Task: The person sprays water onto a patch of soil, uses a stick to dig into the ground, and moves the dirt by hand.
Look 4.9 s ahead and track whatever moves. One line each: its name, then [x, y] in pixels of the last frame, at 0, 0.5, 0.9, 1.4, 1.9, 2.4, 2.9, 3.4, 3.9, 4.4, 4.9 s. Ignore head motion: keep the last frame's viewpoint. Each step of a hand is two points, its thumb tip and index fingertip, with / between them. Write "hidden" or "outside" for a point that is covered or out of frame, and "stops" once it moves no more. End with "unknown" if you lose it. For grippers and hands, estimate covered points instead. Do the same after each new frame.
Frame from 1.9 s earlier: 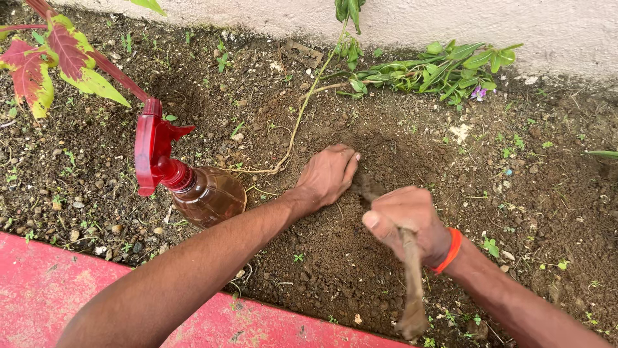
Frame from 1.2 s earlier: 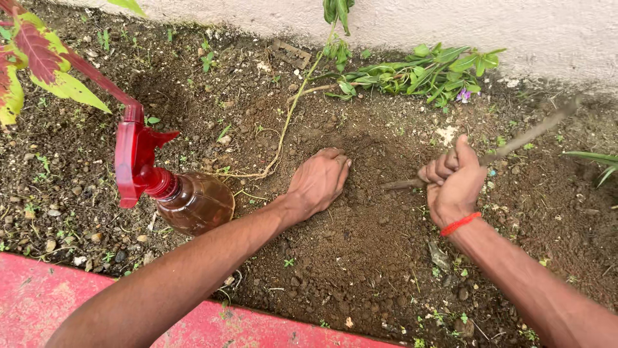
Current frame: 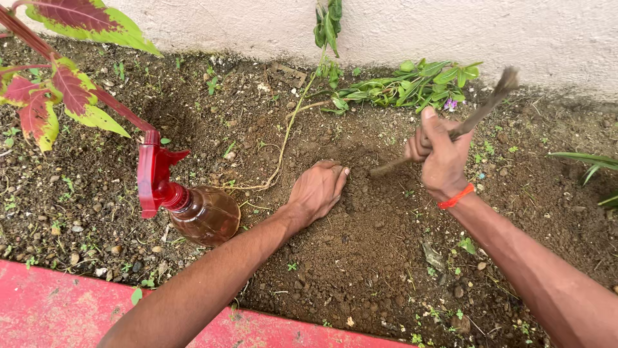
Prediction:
wooden stick: [456, 132] [431, 140] [457, 120] [393, 139] [411, 131] [386, 143] [427, 127] [426, 154] [438, 172] [446, 150] [417, 167]
left hand: [343, 174]/[337, 174] [343, 177]/[340, 174] [338, 172]/[334, 174] [331, 157]/[333, 158] [328, 156]/[331, 154] [324, 153]/[333, 156] [323, 156]/[329, 167] [331, 164]/[330, 158] [332, 166]/[330, 170] [334, 168]/[334, 160] [331, 171]/[331, 163]
right hand: [430, 114]/[432, 152] [405, 128]/[411, 161] [431, 100]/[432, 141] [369, 130]/[383, 164] [388, 114]/[398, 150] [364, 124]/[374, 161] [399, 112]/[406, 152] [397, 134]/[408, 173] [417, 153]/[422, 189] [421, 135]/[432, 172] [398, 146]/[410, 178]

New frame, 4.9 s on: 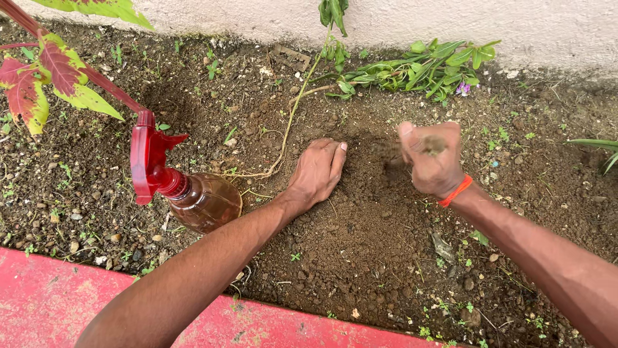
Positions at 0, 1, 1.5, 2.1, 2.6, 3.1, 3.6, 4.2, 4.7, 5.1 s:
wooden stick: [428, 150] [457, 165] [420, 130] [437, 119] [437, 138] [508, 142] [508, 149] [498, 154] [491, 159] [493, 160]
left hand: [337, 155]/[337, 147] [340, 152]/[338, 147] [345, 151]/[340, 154] [370, 190]/[365, 152] [374, 191]/[368, 150] [390, 180]/[394, 138] [384, 201]/[383, 183] [368, 169]/[365, 149] [379, 197]/[381, 181] [382, 231]/[392, 220]
right hand: [408, 127]/[420, 162] [430, 141]/[437, 184] [398, 111]/[406, 150] [414, 102]/[419, 141] [411, 120]/[420, 158] [476, 118]/[481, 160] [477, 128]/[481, 173] [464, 133]/[471, 178] [457, 139]/[465, 183] [458, 138]/[469, 182]

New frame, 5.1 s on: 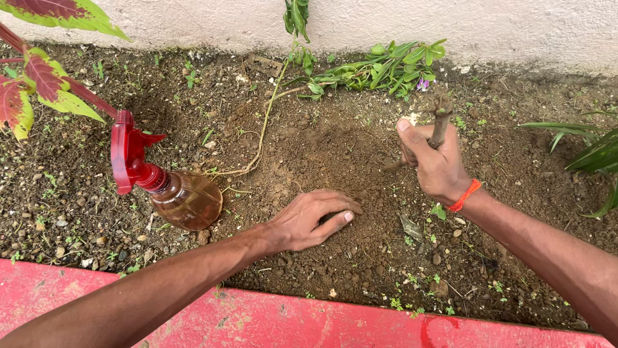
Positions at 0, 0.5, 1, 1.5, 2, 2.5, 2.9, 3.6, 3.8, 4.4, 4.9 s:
wooden stick: [436, 141] [445, 130] [459, 124] [459, 128] [460, 128] [453, 136] [452, 140] [373, 121] [374, 169] [356, 115] [350, 222]
left hand: [351, 216]/[362, 207] [371, 179]/[360, 158] [366, 227]/[373, 207] [314, 210]/[305, 204] [364, 176]/[365, 172] [354, 213]/[353, 207] [316, 212]/[309, 209] [295, 160]/[308, 159] [293, 157]/[313, 156] [291, 148]/[303, 142] [294, 148]/[301, 144]
right hand: [404, 125]/[420, 163] [416, 116]/[431, 153] [432, 104]/[444, 145] [429, 109]/[445, 147] [430, 110]/[444, 147] [424, 118]/[437, 154] [421, 122]/[435, 159] [348, 107]/[365, 143] [345, 157]/[359, 192] [331, 102]/[349, 139] [314, 210]/[340, 222]

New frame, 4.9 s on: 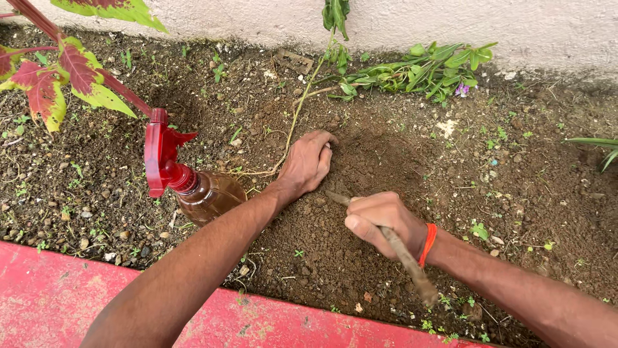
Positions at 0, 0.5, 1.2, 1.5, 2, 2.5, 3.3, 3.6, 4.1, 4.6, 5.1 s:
wooden stick: [388, 234] [359, 244] [387, 135] [385, 122] [402, 126] [423, 84] [439, 92] [418, 103] [433, 94] [397, 111] [411, 101]
right hand: [350, 219]/[375, 232] [326, 233]/[347, 230] [354, 136]/[372, 138] [362, 133]/[371, 127] [383, 127]/[395, 125] [392, 94]/[401, 88] [396, 98]/[411, 95] [387, 104]/[400, 104] [409, 97]/[420, 90] [372, 113]/[379, 109] [393, 102]/[398, 100]

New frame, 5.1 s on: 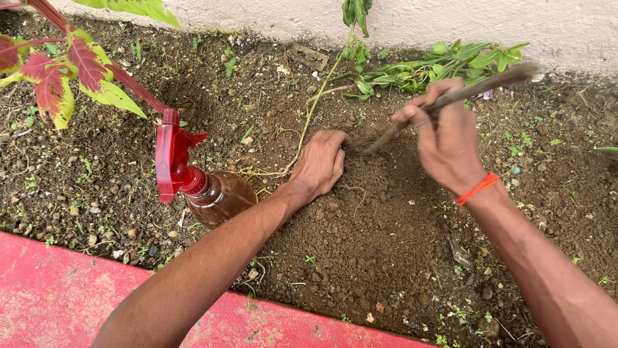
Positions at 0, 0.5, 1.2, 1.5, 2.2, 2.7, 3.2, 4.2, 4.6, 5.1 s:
wooden stick: [436, 103] [408, 126] [440, 135] [456, 126] [377, 236] [462, 136] [414, 196] [484, 131] [450, 182] [478, 171]
left hand: [336, 150]/[343, 143] [335, 151]/[344, 141] [331, 155]/[345, 145] [332, 160]/[344, 167] [335, 157]/[342, 161] [330, 153]/[346, 156] [328, 154]/[343, 155] [339, 160]/[349, 159] [363, 169]/[364, 159] [379, 170]/[381, 156]
right hand: [416, 104]/[423, 102] [386, 128]/[396, 127] [421, 131]/[435, 132] [421, 129]/[436, 126] [349, 222]/[376, 236] [439, 120]/[440, 165] [388, 180]/[398, 213] [458, 111]/[465, 160] [423, 171]/[430, 208] [450, 159]/[457, 200]

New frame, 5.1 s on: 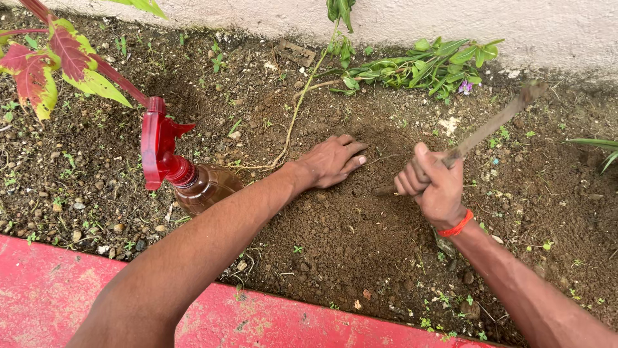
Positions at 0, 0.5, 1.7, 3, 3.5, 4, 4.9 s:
wooden stick: [452, 157] [425, 121] [457, 148] [472, 167] [472, 106] [445, 173] [383, 253]
left hand: [363, 161]/[365, 148] [370, 177]/[371, 156] [357, 152]/[368, 146] [349, 140]/[344, 128] [348, 146]/[360, 146] [365, 173]/[364, 167] [368, 176]/[371, 162]
right hand: [426, 146]/[434, 184] [397, 114]/[405, 141] [431, 131]/[439, 170] [450, 142]/[449, 182] [456, 79]/[455, 119] [423, 148]/[425, 185] [358, 238]/[380, 246]

